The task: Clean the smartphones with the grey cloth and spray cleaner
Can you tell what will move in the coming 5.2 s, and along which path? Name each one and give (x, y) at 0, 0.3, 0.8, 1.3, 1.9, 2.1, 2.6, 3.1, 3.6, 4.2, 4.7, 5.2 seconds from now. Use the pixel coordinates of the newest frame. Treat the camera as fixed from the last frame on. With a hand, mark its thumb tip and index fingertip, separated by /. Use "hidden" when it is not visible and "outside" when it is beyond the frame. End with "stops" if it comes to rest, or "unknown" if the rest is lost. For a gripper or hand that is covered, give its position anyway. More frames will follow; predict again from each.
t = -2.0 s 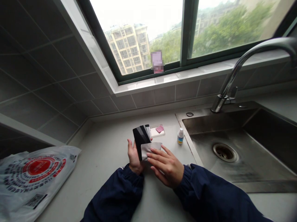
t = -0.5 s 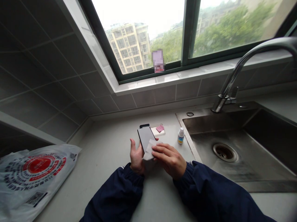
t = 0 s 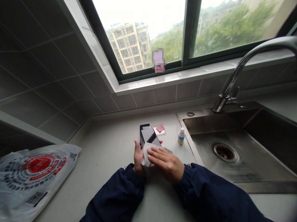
large smartphone with white back: (153, 144) (154, 146) (160, 154) (161, 157) (153, 147) (152, 146) (160, 155) (159, 156) (158, 155) (158, 154) (158, 153) hidden
grey cleaning cloth: (154, 155) (152, 152) (159, 151) (159, 150) (151, 159) (150, 158) (158, 150) (162, 149) (167, 148) (170, 145) (170, 146) (163, 153)
left hand: (137, 139)/(159, 139) (138, 141)/(158, 138) (152, 147)/(161, 141) (153, 149)/(159, 141) (138, 140)/(161, 145) (136, 139)/(159, 143) (149, 146)/(160, 140) (148, 147)/(162, 140) (145, 144)/(165, 143) (147, 144)/(161, 140) (147, 144)/(162, 140) unknown
right hand: (154, 165)/(148, 157) (154, 163)/(150, 147) (157, 157)/(156, 138) (158, 153)/(155, 140) (152, 170)/(145, 155) (152, 172)/(145, 156) (157, 157)/(152, 141) (166, 145)/(162, 132) (169, 140)/(167, 132) (167, 141)/(166, 133) (166, 143)/(165, 143) (161, 150)/(160, 149)

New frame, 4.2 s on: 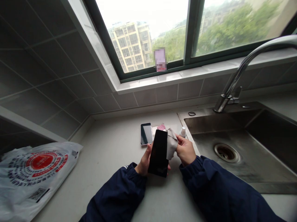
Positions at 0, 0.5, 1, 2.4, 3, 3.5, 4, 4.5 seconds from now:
large smartphone with white back: (159, 153) (159, 152) hidden (164, 156) (160, 155) (152, 146) (154, 149) (158, 150)
grey cleaning cloth: (172, 144) (171, 145) (164, 152) (165, 150) (168, 144) (168, 145) (167, 150) (170, 144)
right hand: (168, 140)/(167, 132) (167, 142)/(167, 142) (162, 149)/(161, 147) (165, 143)/(167, 143) (171, 137)/(168, 141) (169, 137)/(166, 139) (164, 142)/(165, 143) (167, 140)/(169, 146)

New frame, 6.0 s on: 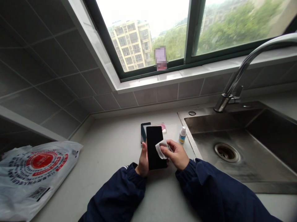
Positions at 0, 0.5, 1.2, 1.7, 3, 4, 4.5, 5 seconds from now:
large smartphone with white back: (156, 147) (158, 149) (161, 153) (156, 147) (159, 153) (159, 149) (163, 155) (161, 154)
grey cleaning cloth: (162, 149) (165, 147) (168, 146) (159, 162) (170, 149) (158, 164) (165, 150) (167, 149)
right hand: (160, 147)/(162, 144) (164, 143)/(165, 150) (167, 139)/(163, 146) (156, 162)/(158, 144) (171, 135)/(160, 139) (153, 165)/(160, 140) (162, 143)/(161, 144) unknown

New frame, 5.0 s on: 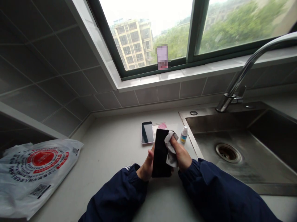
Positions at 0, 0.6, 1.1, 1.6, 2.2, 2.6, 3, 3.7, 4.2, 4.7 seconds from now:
large smartphone with white back: (162, 153) (152, 143) (155, 145) (160, 149) (159, 148) (161, 153) (155, 147) (154, 145) (163, 153) (158, 148)
grey cleaning cloth: (169, 148) (172, 146) (177, 146) (171, 145) (157, 148) (163, 140) (155, 152) (155, 153) (164, 141) (158, 146)
left hand: (150, 149)/(164, 138) (137, 136)/(160, 137) (142, 137)/(161, 136) (150, 139)/(166, 140) (143, 138)/(164, 140) (149, 141)/(162, 135) (139, 139)/(162, 140) (137, 138)/(162, 140) (149, 143)/(164, 137) (144, 141)/(162, 136)

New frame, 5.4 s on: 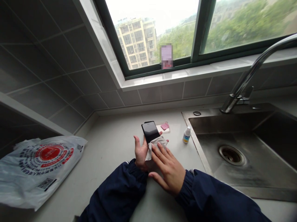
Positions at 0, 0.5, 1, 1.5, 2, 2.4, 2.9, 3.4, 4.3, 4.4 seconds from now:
large smartphone with white back: (154, 140) (163, 150) (166, 157) (166, 157) (160, 148) (154, 143) (153, 142) (159, 147) (147, 140) (147, 140)
grey cleaning cloth: (156, 149) (164, 144) (168, 138) (169, 137) (160, 139) (157, 146) (156, 151) (160, 144) (153, 149) (153, 149)
left hand: (137, 135)/(154, 129) (149, 140)/(167, 136) (157, 145)/(170, 141) (158, 149)/(171, 140) (147, 137)/(161, 132) (138, 136)/(154, 130) (138, 136)/(158, 133) (144, 139)/(164, 137) (132, 133)/(151, 128) (132, 133)/(150, 128)
right hand: (151, 173)/(150, 151) (155, 162)/(157, 140) (163, 151)/(166, 132) (169, 144)/(170, 129) (158, 158)/(157, 139) (153, 167)/(150, 149) (152, 171)/(150, 153) (155, 162)/(153, 145) (155, 166)/(148, 155) (157, 165)/(148, 155)

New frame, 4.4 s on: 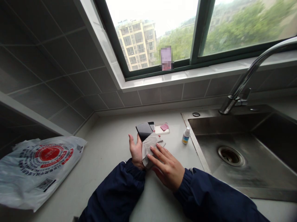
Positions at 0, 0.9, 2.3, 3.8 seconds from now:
large smartphone with white back: (147, 141) (152, 141) (150, 140) (158, 151)
grey cleaning cloth: (153, 149) (155, 146) (161, 159) (159, 151)
left hand: (132, 133)/(150, 128) (137, 136)/(150, 130) (136, 135)/(152, 130) (148, 138)/(162, 135)
right hand: (157, 166)/(148, 156) (161, 157)/(151, 151) (162, 147)/(159, 143) (151, 167)/(154, 142)

